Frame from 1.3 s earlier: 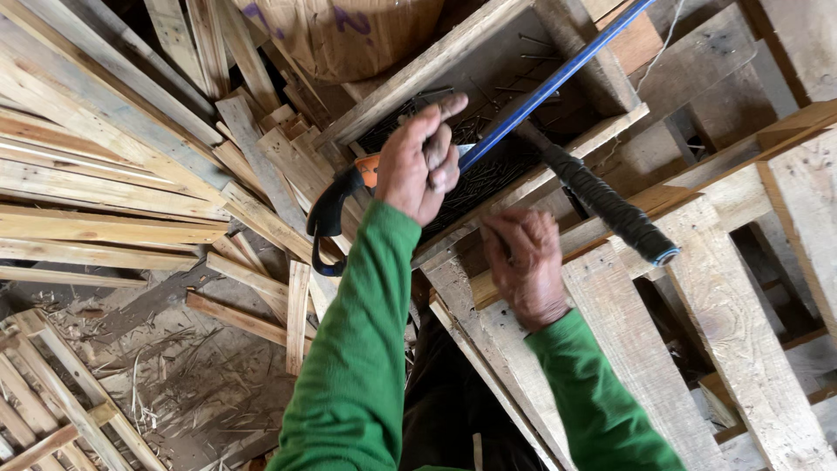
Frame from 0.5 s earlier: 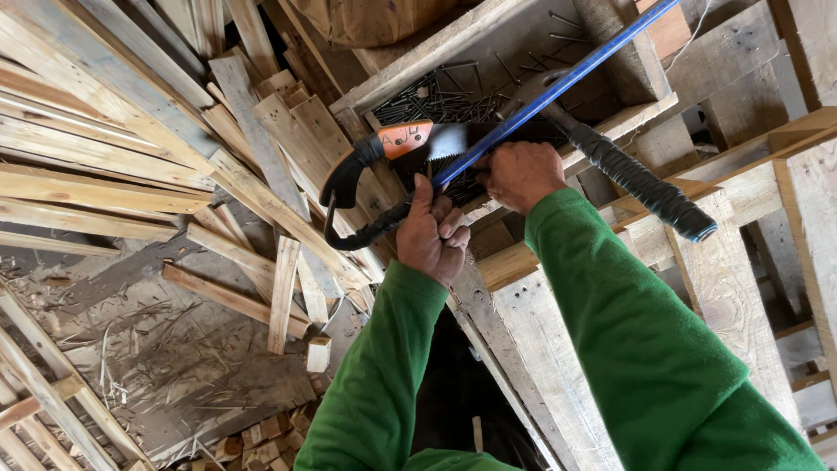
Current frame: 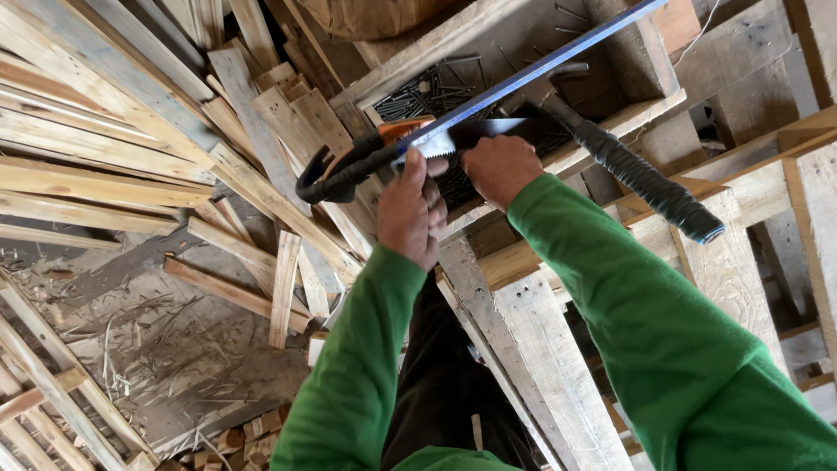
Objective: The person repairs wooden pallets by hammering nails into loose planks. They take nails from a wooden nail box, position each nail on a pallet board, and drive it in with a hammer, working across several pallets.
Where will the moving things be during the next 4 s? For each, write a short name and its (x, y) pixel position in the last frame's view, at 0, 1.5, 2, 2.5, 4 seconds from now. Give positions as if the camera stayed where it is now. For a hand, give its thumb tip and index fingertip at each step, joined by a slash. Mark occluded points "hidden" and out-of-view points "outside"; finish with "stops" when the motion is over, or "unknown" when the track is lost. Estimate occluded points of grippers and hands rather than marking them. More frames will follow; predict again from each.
claw hammer with black wrapped handle: (617, 157) (617, 157) (617, 157) (620, 153) outside
handful of nails: hidden (461, 173) (526, 242) (538, 249) hidden
left hand: (409, 152)/(446, 170) (420, 140)/(460, 152) (526, 202)/(547, 213) (543, 207)/(563, 210) outside
right hand: (480, 170)/(482, 173) (479, 204)/(481, 196) (563, 226)/(571, 216) (605, 177)/(647, 163) outside

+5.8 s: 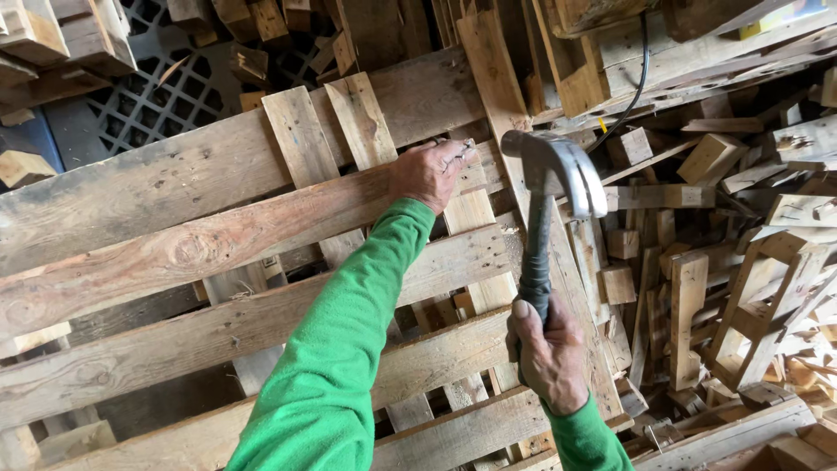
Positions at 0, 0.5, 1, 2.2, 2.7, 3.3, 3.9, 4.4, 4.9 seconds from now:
claw hammer with black wrapped handle: (536, 249) (520, 234) (524, 238) (531, 217) (524, 230) outside outside outside outside
wooden pallet with five top planks: (262, 379) (262, 379) (262, 379) (262, 379) (262, 379) (262, 379) (273, 362) (297, 363) (306, 357)
left hand: (474, 157)/(466, 150) (470, 160)/(469, 149) (413, 120)/(419, 133) (401, 119)/(402, 115) (397, 94)/(401, 97) (478, 390)/(468, 389) (433, 447)/(417, 437) outside/(461, 420) outside/(464, 422)
right hand: (523, 301)/(518, 304) (516, 273)/(515, 281) (523, 253)/(522, 275) (542, 251)/(537, 259) (539, 277)/(534, 298) outside outside outside outside

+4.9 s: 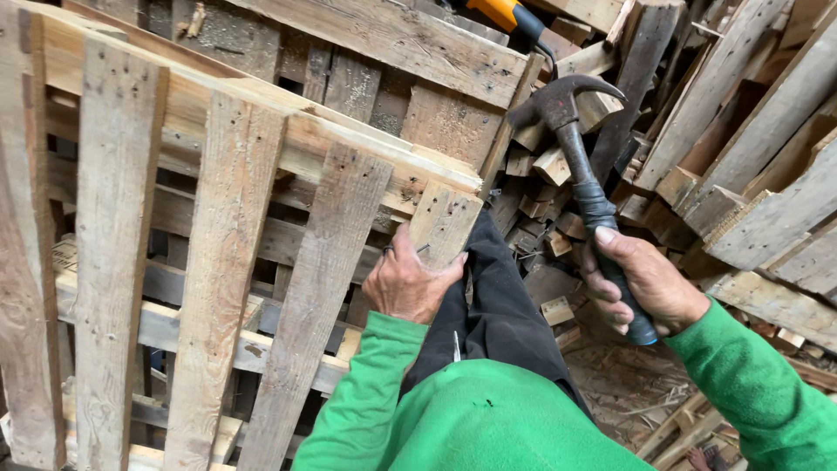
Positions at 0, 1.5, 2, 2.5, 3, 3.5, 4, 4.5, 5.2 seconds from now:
claw hammer with black wrapped handle: (591, 199) (570, 260) (479, 312) (486, 300) (527, 310) (496, 306) (491, 310) (501, 307) (527, 252)
wooden pallet with five top planks: (216, 294) (214, 287) (216, 296) (213, 275) (215, 274) (212, 274) (207, 258) (212, 264) (214, 269)
left hand: (462, 260)/(403, 223) (432, 257)/(387, 218) (460, 201)/(438, 180) (453, 201)/(435, 182) (453, 197)/(436, 177) (451, 183)/(436, 163) stops
right hand: (599, 241)/(593, 275) (572, 301)/(573, 327) (537, 295)/(529, 285) (535, 298)/(526, 283) (558, 353)/(564, 346) (488, 346)/(481, 369) (477, 348)/(470, 367) (487, 342)/(482, 359) (523, 285)/(535, 309)

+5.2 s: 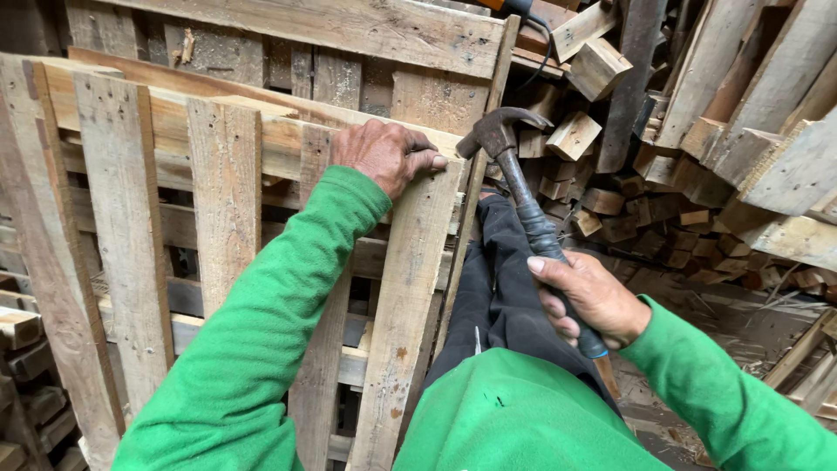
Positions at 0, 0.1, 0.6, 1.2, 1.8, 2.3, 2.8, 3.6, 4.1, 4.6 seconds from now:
claw hammer with black wrapped handle: (536, 225) (540, 219) (503, 249) (492, 240) (516, 226) (524, 239) (574, 215) (649, 150) (724, 101) (722, 85)
handful of nails: hidden hidden hidden (402, 267) (421, 225) hidden hidden hidden hidden hidden
wooden pallet with five top planks: (229, 275) (230, 275) (232, 292) (235, 343) stops
left hand: (445, 162)/(427, 150) (444, 162)/(428, 152) (453, 143)/(435, 131) (387, 238)/(409, 228) (407, 190)/(420, 193) (434, 147)/(422, 142) (455, 150)/(446, 137) (391, 148)/(383, 134) (379, 140)/(376, 132) (381, 135)/(377, 135)
right hand: (536, 259)/(553, 283) (538, 268)/(551, 289) (514, 296)/(533, 299) (494, 281)/(516, 278) (519, 267)/(527, 267) (537, 284)/(541, 279) (576, 280)/(571, 272) (680, 290)/(638, 276) (721, 236)/(701, 248) (723, 209)/(696, 213)

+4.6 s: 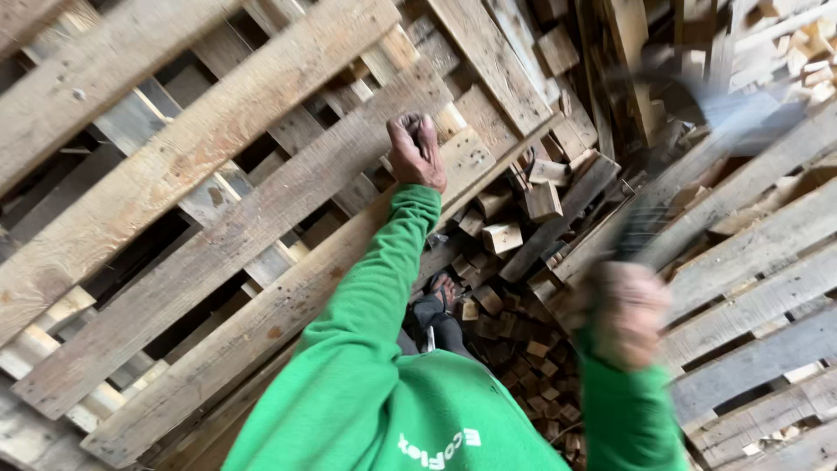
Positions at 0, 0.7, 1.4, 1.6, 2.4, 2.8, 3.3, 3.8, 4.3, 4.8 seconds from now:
claw hammer with black wrapped handle: (647, 216) (715, 318) (488, 233) (505, 239) (490, 243) (509, 227) (664, 231) (686, 274) (695, 269) (732, 297)
left hand: (424, 116)/(417, 115) (428, 120)/(431, 116) (407, 135)/(419, 137) (410, 151)/(424, 149) (469, 138)/(461, 125) (475, 152)/(471, 136) (423, 130)/(421, 124) (425, 132)/(418, 130) (429, 133)/(427, 130) (425, 138)/(413, 111)
right hand: (614, 288)/(594, 289) (611, 299)/(579, 285) (476, 262)/(475, 278) (495, 284)/(490, 294) (480, 274)/(472, 285) (494, 267)/(487, 273) (543, 259)/(532, 267) (564, 250)/(554, 253) (571, 237)/(556, 230) (609, 244)/(589, 245)

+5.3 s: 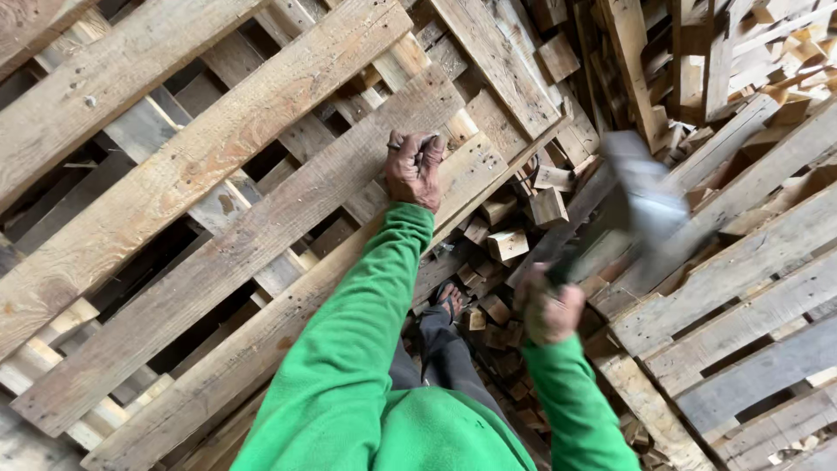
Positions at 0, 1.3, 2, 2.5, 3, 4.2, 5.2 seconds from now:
claw hammer with black wrapped handle: (602, 242) (770, 322) (551, 236) (706, 315) (702, 329) (495, 242) (450, 237)
handful of nails: hidden hidden hidden hidden hidden (369, 225) (371, 156)
left hand: (441, 142)/(434, 142) (434, 151)/(439, 132) (423, 135)/(423, 134) (423, 141)/(424, 145) (424, 137)/(428, 142) (360, 188)/(373, 188) (367, 118)/(383, 133)
right hand: (532, 270)/(530, 279) (699, 326)/(649, 304) (540, 262)/(533, 274) (583, 271)/(565, 283) (589, 273)/(568, 272) (478, 268)/(471, 282) (444, 264)/(449, 270)

